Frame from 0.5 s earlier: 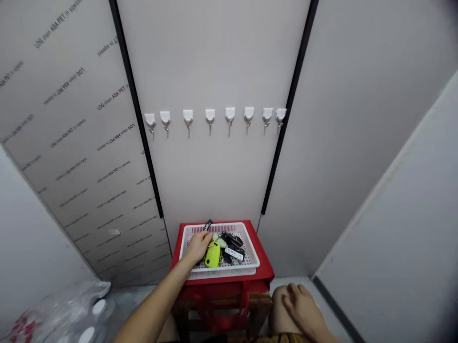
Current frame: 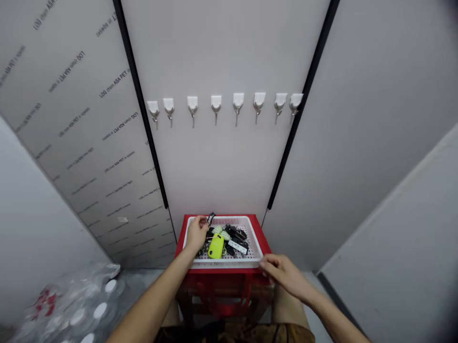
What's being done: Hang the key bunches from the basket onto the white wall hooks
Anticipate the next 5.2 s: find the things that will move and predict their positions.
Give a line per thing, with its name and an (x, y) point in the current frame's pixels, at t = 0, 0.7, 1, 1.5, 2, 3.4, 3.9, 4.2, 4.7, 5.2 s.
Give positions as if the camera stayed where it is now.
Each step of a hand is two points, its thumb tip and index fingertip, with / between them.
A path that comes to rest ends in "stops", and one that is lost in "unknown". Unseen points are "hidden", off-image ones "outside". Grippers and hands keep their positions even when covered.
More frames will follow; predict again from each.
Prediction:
key bunch with lime fob and black strap: (217, 240) (217, 237) (218, 233) (187, 181) (165, 173) (159, 175) stops
small bunch of black-headed keys: hidden hidden hidden hidden hidden hidden (198, 227) (197, 211) (178, 138) (174, 126)
left hand: (207, 225)/(208, 221) (212, 223)/(213, 215) (213, 205)/(214, 196) (180, 150)/(184, 144) (154, 140)/(160, 137) (196, 231)/(200, 233) (198, 221)/(203, 220) (195, 205)/(198, 203) (172, 143)/(171, 143) (167, 128)/(166, 128)
right hand: (260, 263)/(265, 276) (215, 210)/(214, 218) (216, 189)/(215, 197) (174, 134)/(176, 139) (150, 125)/(152, 130) (214, 235)/(211, 232) (209, 225)/(207, 223) (198, 209)/(197, 211) (173, 132)/(175, 137) (169, 117)/(170, 125)

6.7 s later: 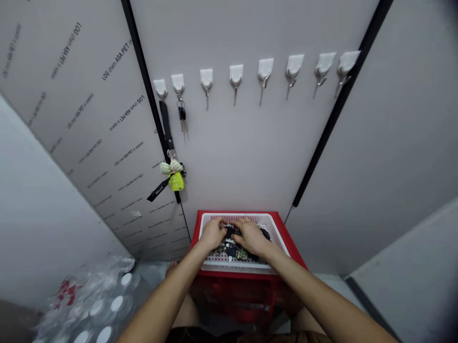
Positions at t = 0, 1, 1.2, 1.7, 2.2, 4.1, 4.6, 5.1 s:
fanned bunch of black-headed keys: (229, 230) (224, 225) (225, 226) (224, 203) (204, 108) (206, 112) stops
key bunch with round wheel charm: hidden hidden hidden hidden hidden (227, 265) (231, 251) (232, 244)
left hand: (223, 231)/(228, 226) (222, 219)/(222, 215) (225, 221)/(225, 217) (230, 209)/(230, 203) (203, 98)/(203, 104) (214, 155)/(216, 155) (229, 255)/(228, 250) (227, 239)/(228, 242)
right hand: (234, 235)/(228, 223) (230, 226)/(224, 220) (231, 227)/(226, 224) (226, 195)/(225, 195) (205, 85)/(201, 85) outside (243, 247)/(238, 241) (248, 237)/(243, 234)

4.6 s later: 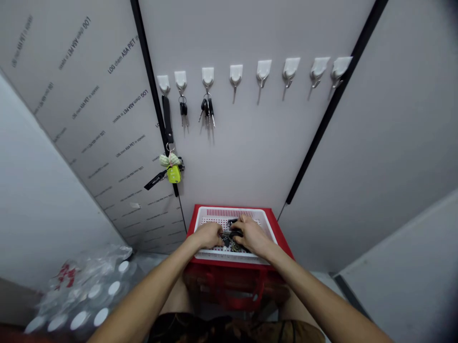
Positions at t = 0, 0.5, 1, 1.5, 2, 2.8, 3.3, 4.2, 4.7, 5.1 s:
key bunch with round wheel charm: (224, 239) (225, 233) (223, 227) (223, 225) (229, 215) (232, 115) (235, 126) stops
left hand: (222, 245)/(222, 240) (221, 230)/(222, 233) (221, 222)/(222, 219) (220, 213)/(221, 210) (230, 202)/(231, 196) (227, 108)/(233, 109) (230, 140)/(228, 132) (225, 216)/(230, 212) (225, 209)/(224, 204) (227, 209)/(225, 205)
right hand: (236, 237)/(231, 232) (241, 229)/(237, 226) (232, 224)/(225, 223) (230, 216)/(230, 220) (233, 187)/(232, 192) (238, 82)/(234, 81) (245, 115)/(239, 111) (239, 220)/(234, 215) (236, 225)/(228, 214) (239, 219)/(237, 214)

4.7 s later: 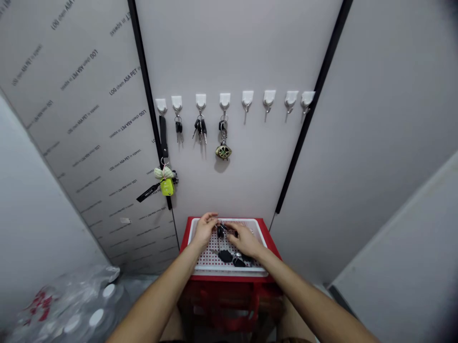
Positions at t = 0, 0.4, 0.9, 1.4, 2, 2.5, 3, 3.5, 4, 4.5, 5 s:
key bunch with silver clip: (222, 231) (224, 229) (225, 223) (225, 221) (230, 223) (249, 180) (248, 132) (246, 139) stops
black keys on large ring: hidden hidden hidden hidden (246, 235) (246, 235) (246, 235) (246, 235) (246, 235) (239, 234) (240, 222)
left hand: (218, 220)/(217, 215) (220, 221)/(218, 216) (218, 219)/(217, 215) (220, 221)/(218, 216) (224, 220)/(224, 217) (250, 171)/(253, 180) (247, 117)/(250, 127) (245, 153)/(247, 141) (229, 234)/(235, 230) (229, 238)/(234, 236) (236, 229)/(238, 218)
right hand: (229, 236)/(221, 225) (231, 230)/(229, 225) (230, 228)/(229, 222) (229, 226)/(228, 221) (238, 214)/(238, 218) (253, 163)/(258, 158) (249, 109)/(251, 105) (256, 139)/(256, 132) (247, 231)/(244, 231) (244, 235)/(246, 237) (243, 219)/(241, 224)

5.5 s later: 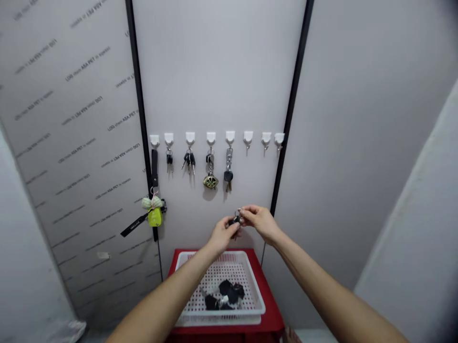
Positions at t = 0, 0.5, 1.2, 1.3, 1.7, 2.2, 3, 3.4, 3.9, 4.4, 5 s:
black keys on large ring: (236, 220) (247, 153) (245, 162) stops
bunch of large black-headed keys: (213, 302) (213, 302) (213, 302) (213, 302) (215, 299) (217, 301) (215, 267) (239, 216) (265, 154) (265, 161) (265, 161)
left hand: (240, 223)/(241, 219) (249, 161)/(246, 155) (228, 243)/(232, 233) (220, 272)/(225, 263) (212, 305)/(216, 300) (209, 303)/(215, 302) (218, 276)/(222, 261) (237, 223)/(233, 213) (267, 166)/(265, 155) (253, 201)/(251, 188) (223, 293)/(228, 281)
right hand: (240, 211)/(241, 212) (254, 145)/(253, 144) (250, 199)/(245, 192) (237, 237)/(230, 234) (223, 296)/(218, 290) (223, 305)/(215, 303) (218, 261)/(221, 264) (240, 209)/(243, 208) (272, 143)/(274, 143) (274, 160)/(273, 155) (240, 287)/(233, 284)

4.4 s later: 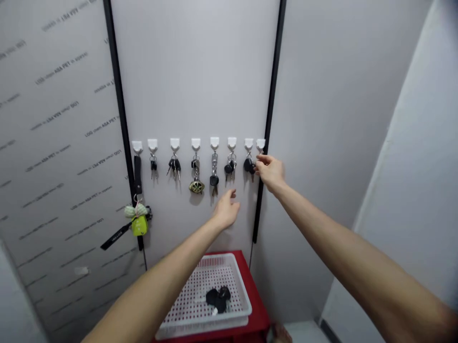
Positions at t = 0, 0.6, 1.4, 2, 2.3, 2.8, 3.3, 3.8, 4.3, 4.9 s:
black keys on large ring: (230, 167) (230, 167) (230, 167) (230, 167) (230, 167) (230, 167) (230, 167) (230, 167) (236, 162) (231, 156)
black keys with black fob: (218, 298) (218, 295) (238, 224) (265, 154) (264, 159) (262, 157) (262, 157) (262, 157) (263, 156) (257, 150)
left hand: (237, 205)/(235, 192) (211, 298)/(216, 285) (242, 231)/(244, 222) (265, 169)/(266, 162) (261, 175)/(262, 170) (221, 239)/(224, 227) (223, 178)/(202, 143) (229, 179)/(220, 163) (243, 162)/(234, 159) (236, 149)/(236, 150)
right hand: (256, 164)/(255, 159) (227, 291)/(220, 288) (240, 217)/(241, 219) (269, 149)/(266, 149) (268, 155)/(263, 154) (243, 231)/(232, 223) (230, 172)/(249, 135) (267, 163)/(268, 162) (259, 165)/(259, 156) (251, 154)/(246, 153)

